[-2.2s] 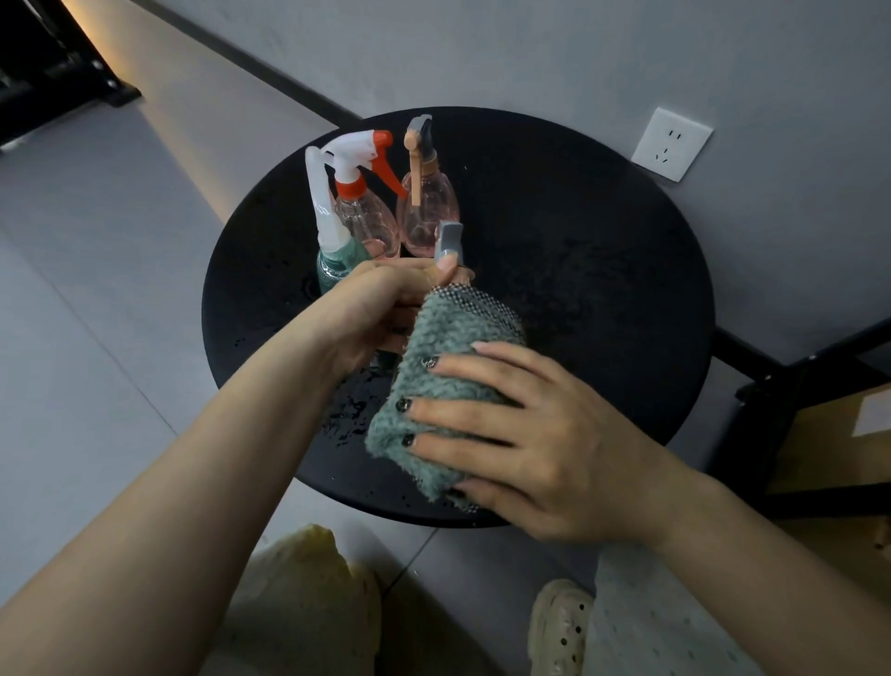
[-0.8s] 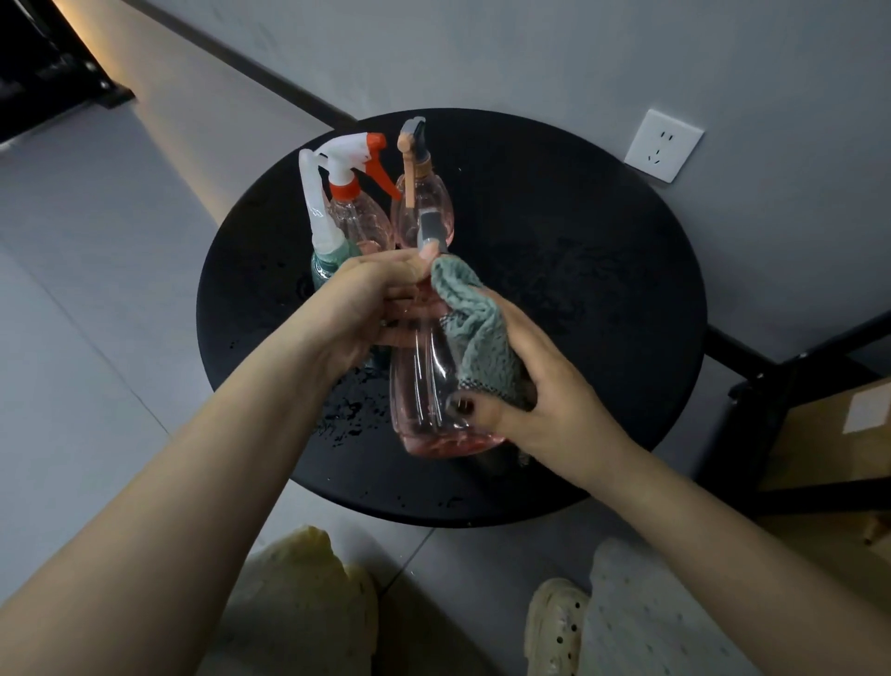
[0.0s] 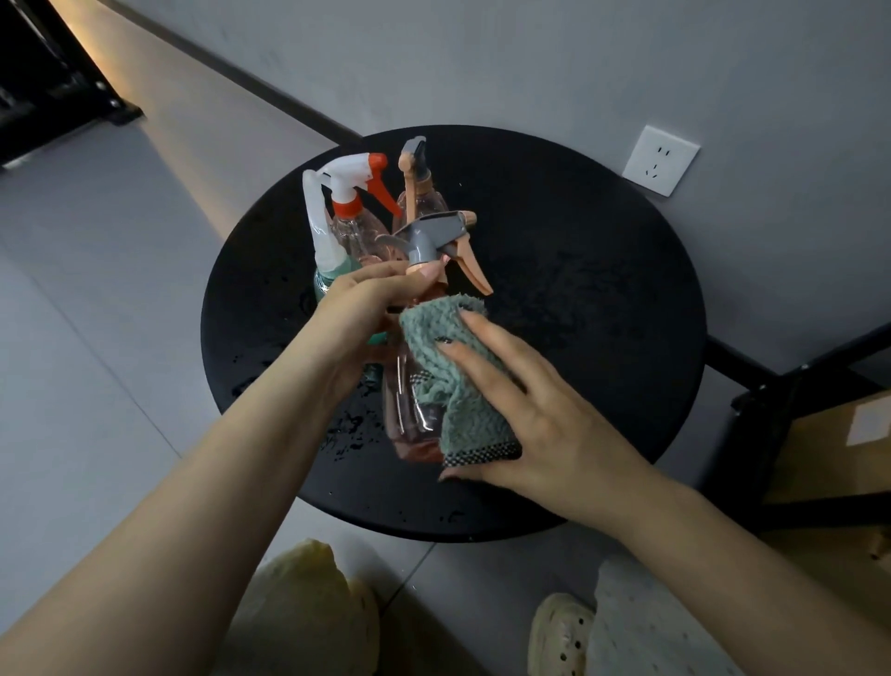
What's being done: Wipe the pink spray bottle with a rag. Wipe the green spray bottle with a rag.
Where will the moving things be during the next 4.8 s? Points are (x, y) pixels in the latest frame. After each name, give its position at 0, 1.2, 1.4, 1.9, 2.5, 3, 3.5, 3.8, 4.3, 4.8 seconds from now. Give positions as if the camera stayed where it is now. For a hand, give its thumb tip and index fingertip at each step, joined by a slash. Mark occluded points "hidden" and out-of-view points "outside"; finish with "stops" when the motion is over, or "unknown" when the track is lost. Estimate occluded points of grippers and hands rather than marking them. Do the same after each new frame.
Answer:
pink spray bottle with grey and peach trigger: (425, 360) (430, 356) (435, 363) (435, 367) (445, 379) (440, 375) (461, 349) (510, 301) (602, 277) (637, 277)
grey-green knitted rag: (462, 376) (439, 395) (444, 377) (440, 377) (473, 353) (446, 376) (515, 350) (573, 350) (642, 347) (660, 348)
left hand: (443, 270)/(447, 281) (437, 272)/(455, 282) (456, 278)/(466, 290) (446, 289)/(466, 294) (448, 316)/(471, 303) (458, 292)/(473, 304) (465, 275)/(474, 277) (515, 243)/(515, 214) (634, 237)/(622, 217) (671, 251)/(667, 224)
right hand: (443, 467)/(441, 334) (445, 468)/(410, 434) (452, 426)/(420, 385) (452, 434)/(419, 384) (487, 363)/(472, 304) (465, 410)/(434, 362) (515, 335)/(498, 311) (583, 314)/(560, 307) (671, 318)/(653, 308) (683, 320)/(666, 310)

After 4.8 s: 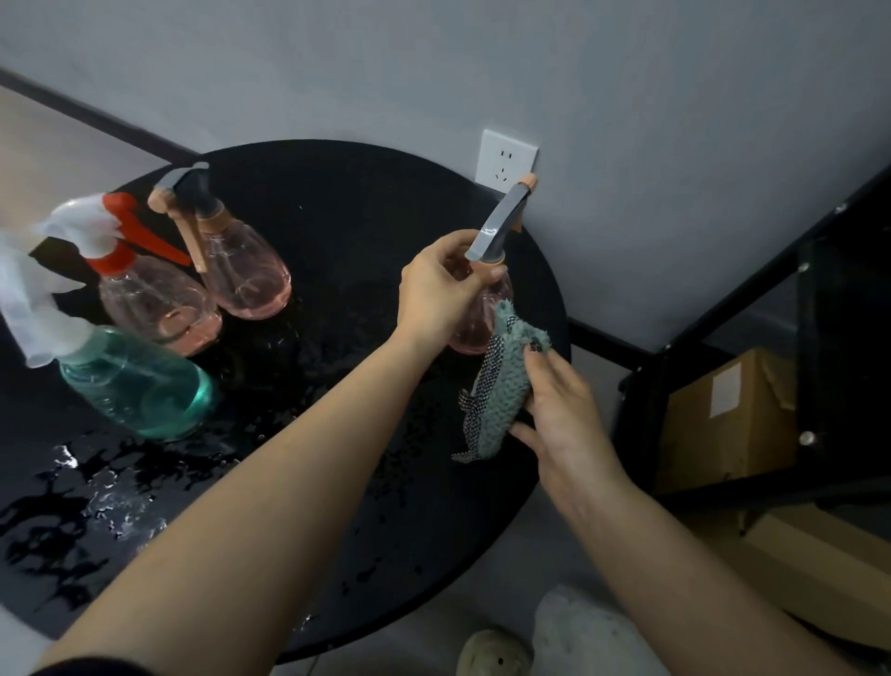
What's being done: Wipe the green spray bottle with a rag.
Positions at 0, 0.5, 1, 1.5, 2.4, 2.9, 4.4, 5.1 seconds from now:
green spray bottle with white trigger: (118, 371) (118, 371) (118, 371) (133, 376) (218, 450) (166, 452) (207, 483) (229, 477)
grey-green knitted rag: (501, 379) (454, 381) (340, 403) (293, 415) (112, 374) (131, 528) (122, 442) (158, 427)
left hand: (503, 267)/(494, 238) (414, 300)/(398, 251) (153, 353)/(148, 378) (120, 327)/(79, 323) (137, 354)/(149, 326) (103, 336)/(135, 339) (152, 357)/(182, 362) (170, 361)/(203, 367)
right hand: (520, 344)/(500, 337) (476, 340)/(451, 338) (355, 355)/(325, 359) (312, 367)/(275, 377) (145, 404)/(104, 343) (163, 639)/(110, 597) (160, 490)/(114, 428) (188, 442)/(148, 374)

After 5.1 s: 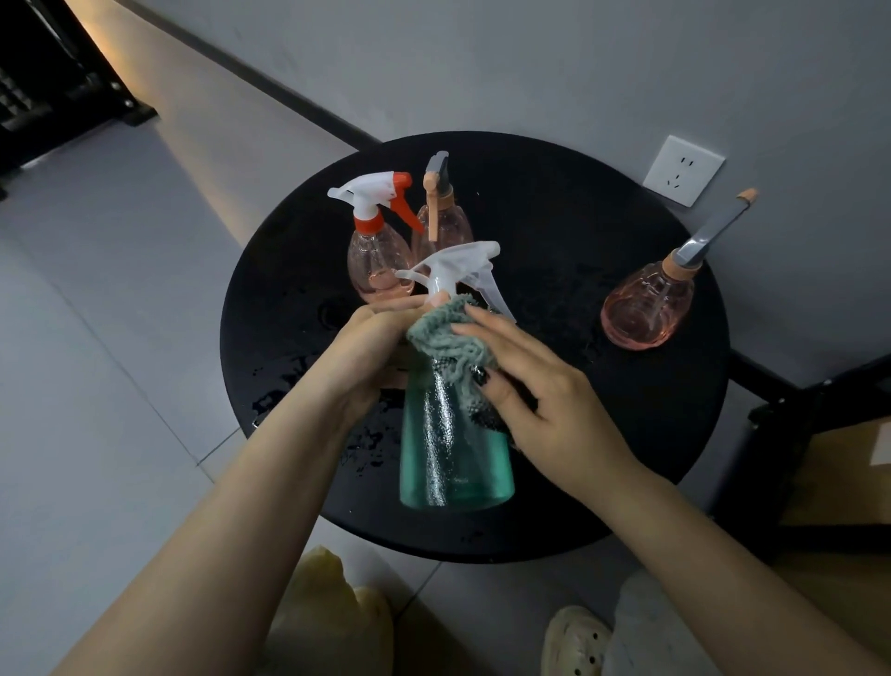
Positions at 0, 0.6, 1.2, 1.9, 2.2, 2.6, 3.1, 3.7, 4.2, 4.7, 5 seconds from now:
green spray bottle with white trigger: (452, 404) (438, 391) (446, 389) (451, 397) (443, 390) (454, 399) (468, 362) (466, 386) (457, 385) stops
grey-green knitted rag: (457, 351) (450, 415) (456, 395) (466, 349) (448, 420) (468, 354) (516, 354) (479, 338) (463, 392) (463, 387) (462, 414)
left hand: (443, 307)/(464, 315) (440, 289)/(454, 309) (455, 289)/(463, 308) (459, 301)/(473, 320) (451, 294)/(459, 310) (455, 304)/(471, 317) (458, 270)/(468, 281) (457, 286)/(460, 305) (461, 284)/(473, 309) (457, 282)/(464, 298) (453, 284)/(466, 304)
right hand: (477, 366)/(454, 312) (465, 477)/(428, 441) (469, 455)/(436, 406) (483, 378)/(470, 317) (453, 495)/(416, 458) (488, 381)/(468, 318) (472, 452)/(490, 333) (491, 382)/(468, 315) (478, 445)/(445, 398) (479, 436)/(450, 392) (477, 477)/(440, 433)

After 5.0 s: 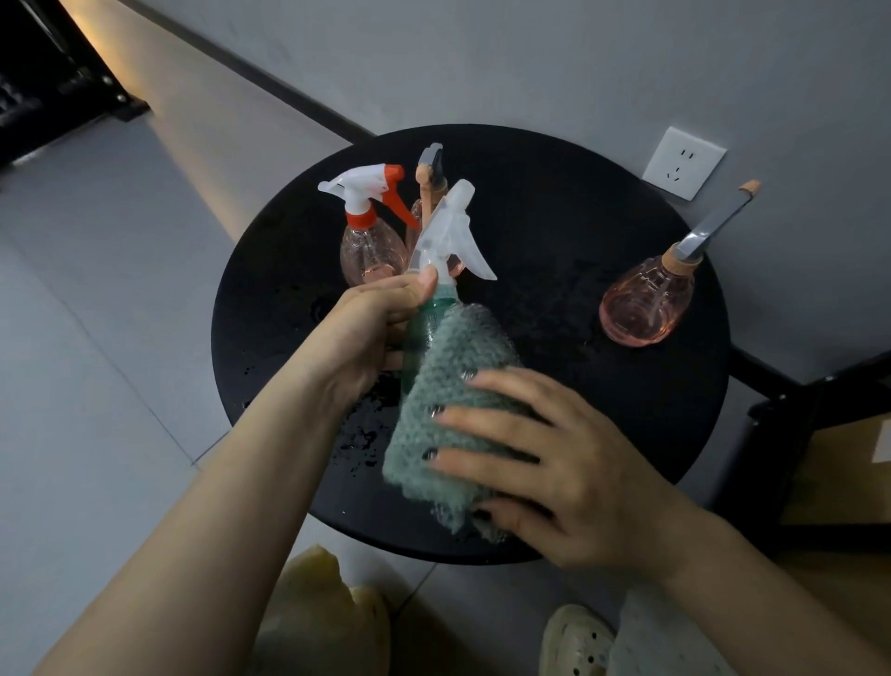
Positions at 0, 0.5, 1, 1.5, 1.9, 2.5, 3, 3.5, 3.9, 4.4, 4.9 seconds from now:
green spray bottle with white trigger: (448, 386) (453, 394) (453, 396) (447, 387) (461, 402) (457, 400) (465, 362) (465, 369) (447, 377) (467, 386) (462, 378)
grey-green knitted rag: (454, 415) (459, 363) (457, 366) (449, 400) (466, 354) (456, 374) (518, 344) (503, 344) (456, 397) (484, 333) (464, 382)
left hand: (444, 280)/(459, 301) (465, 285)/(467, 304) (458, 280)/(471, 306) (449, 285)/(466, 304) (467, 291)/(478, 314) (473, 293)/(476, 313) (446, 255)/(468, 275) (467, 278)/(467, 290) (447, 259)/(452, 282) (460, 299)/(483, 302) (465, 276)/(474, 298)
right hand: (469, 480)/(431, 435) (483, 404)/(456, 341) (476, 410)/(447, 350) (460, 470)/(424, 428) (487, 384)/(464, 324) (468, 425)/(434, 373) (470, 456)/(490, 339) (475, 404)/(500, 307) (469, 473)/(433, 427) (507, 363)/(493, 295) (477, 435)/(444, 386)

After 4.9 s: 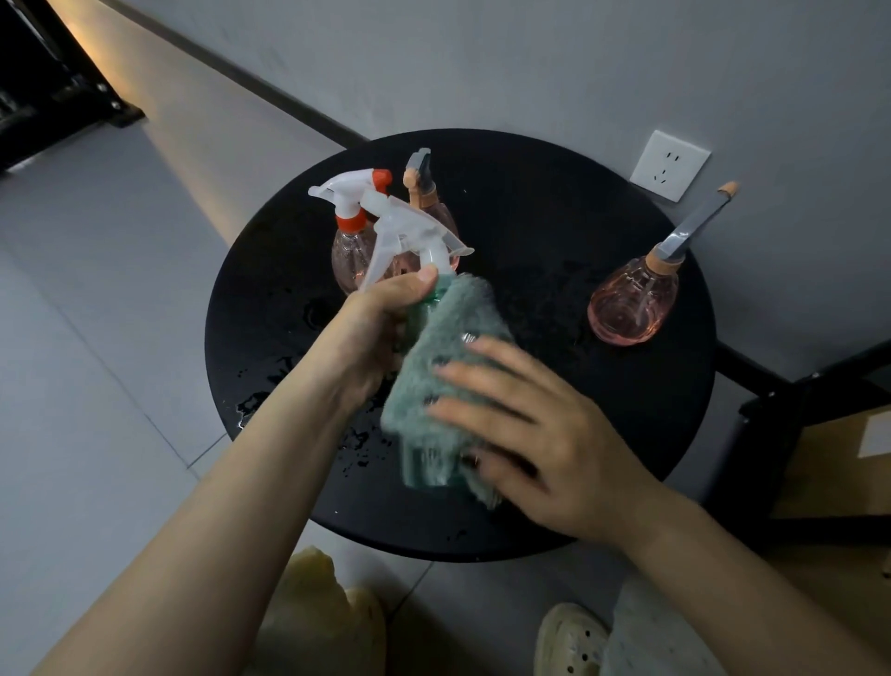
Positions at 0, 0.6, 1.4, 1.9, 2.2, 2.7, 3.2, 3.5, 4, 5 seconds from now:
green spray bottle with white trigger: (448, 376) (431, 372) (461, 390) (473, 398) (464, 371) (480, 360) (473, 369) (479, 377) (462, 366) (450, 361)
grey-green knitted rag: (448, 379) (444, 396) (466, 362) (477, 353) (508, 359) (514, 373) (487, 387) (487, 370) (476, 401) (464, 393)
left hand: (449, 276)/(460, 298) (427, 269)/(441, 288) (468, 284)/(479, 306) (474, 285)/(480, 313) (455, 269)/(464, 281) (468, 261)/(485, 289) (481, 273)/(481, 298) (494, 282)/(498, 306) (476, 277)/(486, 299) (451, 267)/(472, 286)
right hand: (461, 431)/(428, 384) (464, 465)/(428, 420) (487, 410)/(460, 358) (486, 389)/(468, 321) (486, 469)/(493, 321) (484, 446)/(509, 330) (482, 468)/(463, 383) (510, 422)/(476, 366) (497, 459)/(458, 413) (484, 443)/(450, 387)

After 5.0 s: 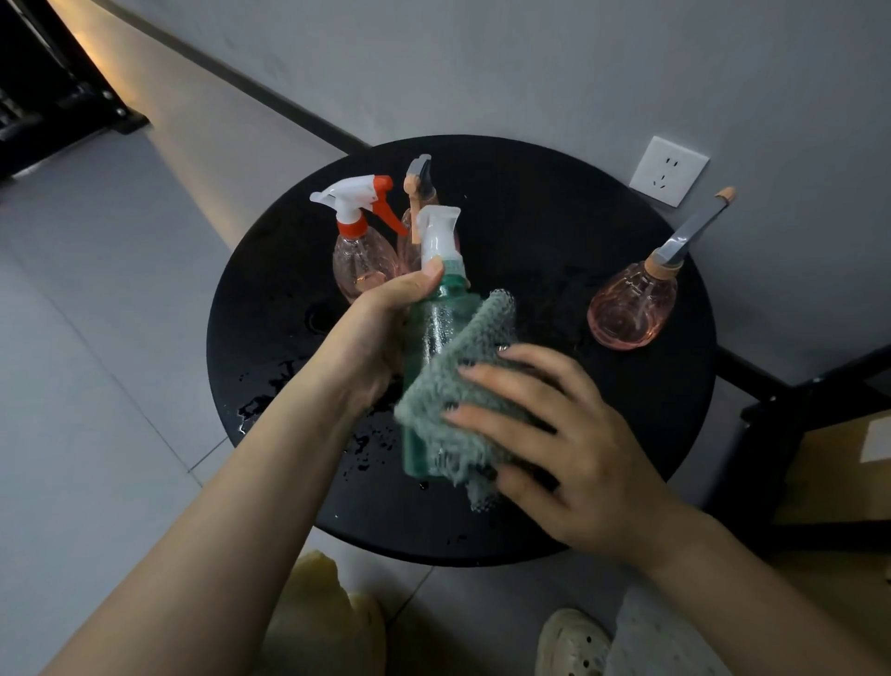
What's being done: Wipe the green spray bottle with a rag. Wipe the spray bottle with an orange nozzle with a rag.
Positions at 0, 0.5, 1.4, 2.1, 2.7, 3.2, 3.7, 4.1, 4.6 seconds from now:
green spray bottle with white trigger: (450, 365) (466, 349) (443, 369) (444, 363) (483, 346) (554, 282) (580, 288) (569, 287) (569, 287)
grey-green knitted rag: (464, 397) (523, 345) (459, 384) (488, 387) (541, 428) (573, 393) (590, 376) (574, 367) (497, 367)
left hand: (451, 272)/(472, 291) (445, 257)/(472, 268) (436, 260)/(431, 277) (431, 247)/(437, 269) (467, 242)/(464, 256) (583, 208)/(570, 201) (611, 243)/(604, 224) (570, 271)/(561, 228) (363, 240)/(339, 214)
right hand: (483, 447)/(449, 391) (468, 472)/(489, 343) (475, 442)/(441, 382) (510, 426)/(479, 355) (529, 353)/(490, 354) (601, 350)/(567, 351) (615, 336)/(589, 325) (597, 325)/(574, 312) (503, 333)/(487, 319)

